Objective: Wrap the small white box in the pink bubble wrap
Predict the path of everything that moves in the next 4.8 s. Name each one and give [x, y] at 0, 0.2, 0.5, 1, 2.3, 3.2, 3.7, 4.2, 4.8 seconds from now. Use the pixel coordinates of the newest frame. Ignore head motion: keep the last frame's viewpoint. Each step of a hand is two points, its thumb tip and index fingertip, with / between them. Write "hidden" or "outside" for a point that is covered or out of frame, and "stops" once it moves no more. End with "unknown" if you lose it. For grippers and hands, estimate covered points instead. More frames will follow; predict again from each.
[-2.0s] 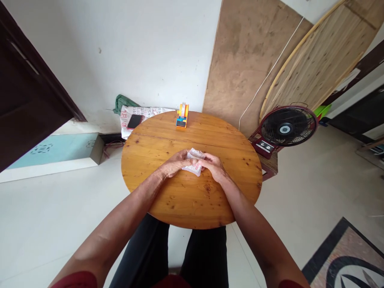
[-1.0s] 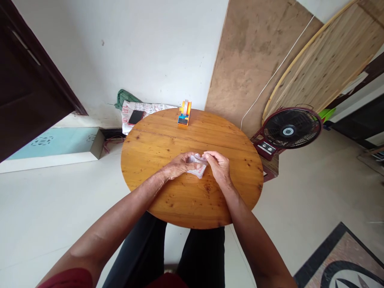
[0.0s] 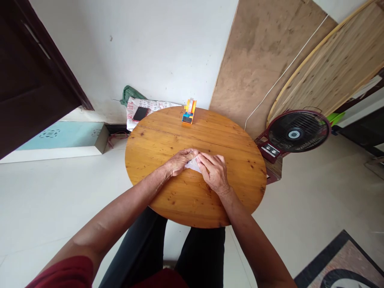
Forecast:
left hand: [200, 152]/[199, 155] [198, 151]/[198, 154] [197, 148]/[198, 150] [197, 149]/[197, 152] [199, 155]/[197, 154] [200, 155]/[195, 154] [197, 151]/[194, 151] [198, 156]/[192, 157] [180, 138]/[177, 141]
right hand: [200, 164]/[196, 157] [197, 167]/[194, 158] [201, 165]/[208, 147] [196, 168]/[200, 151] [199, 169]/[196, 159] [200, 168]/[203, 152] [198, 168]/[201, 153] [199, 167]/[202, 156] [212, 155]/[211, 153]

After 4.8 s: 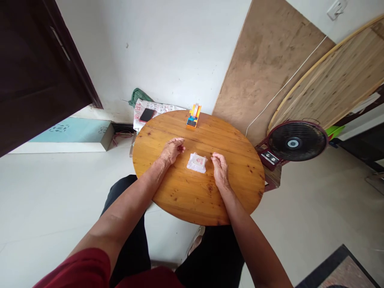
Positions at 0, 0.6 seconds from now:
left hand: [185, 140]/[181, 142] [199, 156]/[197, 153]
right hand: [213, 157]/[212, 155] [199, 168]/[205, 150]

